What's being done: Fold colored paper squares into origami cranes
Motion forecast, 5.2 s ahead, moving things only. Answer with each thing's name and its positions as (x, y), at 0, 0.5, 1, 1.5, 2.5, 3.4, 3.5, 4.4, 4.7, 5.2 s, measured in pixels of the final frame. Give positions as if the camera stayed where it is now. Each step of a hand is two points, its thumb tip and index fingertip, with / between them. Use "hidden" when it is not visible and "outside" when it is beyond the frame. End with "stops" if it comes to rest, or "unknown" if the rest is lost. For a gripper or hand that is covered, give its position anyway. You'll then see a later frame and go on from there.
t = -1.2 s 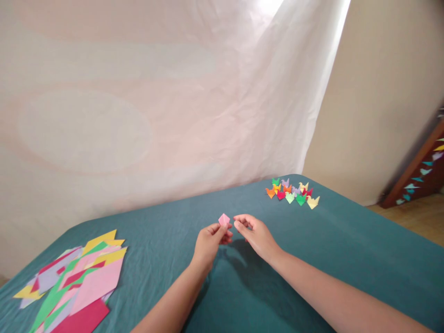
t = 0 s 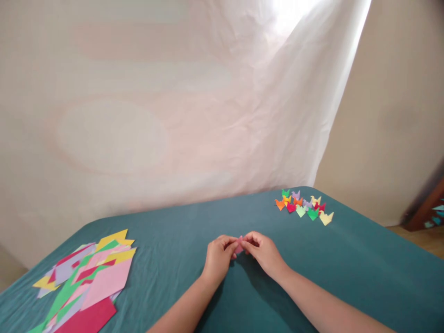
left hand: (240, 242)/(242, 244) (242, 244)/(243, 249) (243, 247)/(238, 255) (238, 240)/(236, 251) (238, 241)/(233, 238) (239, 242)/(235, 237) (238, 242)/(235, 236) (244, 242)/(245, 243) (242, 241)/(242, 245) (239, 239)/(239, 246)

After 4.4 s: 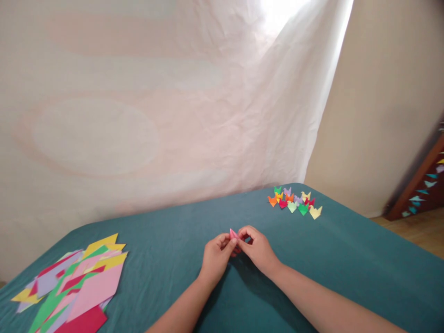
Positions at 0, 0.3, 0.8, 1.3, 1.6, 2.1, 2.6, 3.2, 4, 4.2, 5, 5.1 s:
pink origami paper: (233, 236) (233, 237) (230, 241) (229, 244) (230, 236) (232, 236) (233, 233) (233, 234) stops
left hand: (238, 240)/(239, 241) (236, 239)/(236, 243) (233, 237)/(233, 244) (229, 232)/(231, 239) (234, 237)/(232, 246) (235, 239)/(233, 247) (233, 239)/(227, 233) (230, 238)/(233, 237) (235, 240)/(234, 244) stops
right hand: (236, 238)/(238, 241) (236, 238)/(235, 242) (233, 245)/(233, 251) (231, 248)/(234, 257) (234, 242)/(238, 251) (238, 237)/(239, 243) (238, 239)/(239, 236) (238, 240)/(238, 240) stops

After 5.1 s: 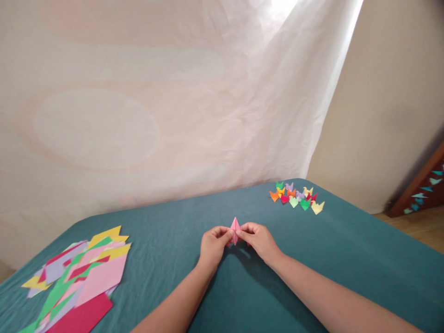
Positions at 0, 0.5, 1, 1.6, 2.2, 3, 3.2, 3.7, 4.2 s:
left hand: (235, 231)/(234, 234) (234, 231)/(234, 231) (237, 233)/(239, 234) (234, 231)/(235, 235) (237, 233)/(238, 237) (236, 231)/(238, 237) (236, 230)/(237, 236) (236, 229)/(239, 234) (237, 231)/(236, 244)
right hand: (238, 231)/(238, 236) (241, 229)/(243, 234) (241, 230)/(242, 232) (240, 230)/(241, 226) (239, 233)/(236, 232) (244, 226)/(238, 226) (241, 229)/(238, 233) stops

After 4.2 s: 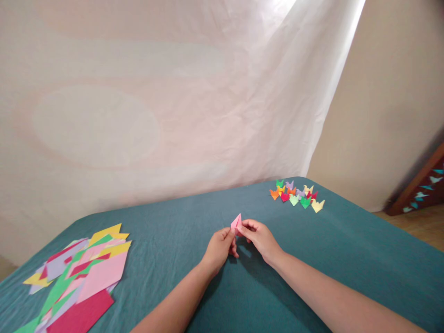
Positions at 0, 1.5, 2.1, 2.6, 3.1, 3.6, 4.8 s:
pink origami paper: (237, 225) (236, 230) (237, 233) (238, 234) (239, 234) (238, 234) (234, 229)
left hand: (238, 229)/(236, 242) (234, 226)/(237, 232) (235, 227)/(237, 234) (237, 228)/(238, 235) (239, 230)/(240, 235) (238, 232)/(240, 236) (235, 230)/(235, 232)

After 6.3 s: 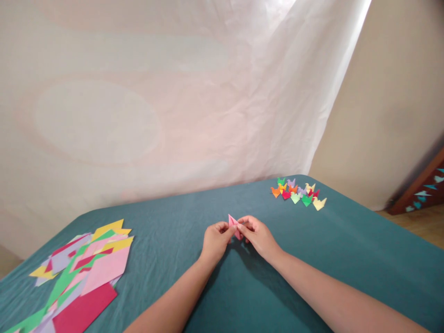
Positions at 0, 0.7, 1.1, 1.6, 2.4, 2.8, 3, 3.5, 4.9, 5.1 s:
left hand: (237, 227)/(235, 235) (236, 225)/(230, 222) (235, 225)/(231, 226) (237, 227)/(236, 228) (236, 225)/(238, 228) (235, 226)/(236, 226) (237, 226)/(239, 227) (234, 221)/(237, 225) (240, 226)/(243, 227) (241, 229)/(242, 231)

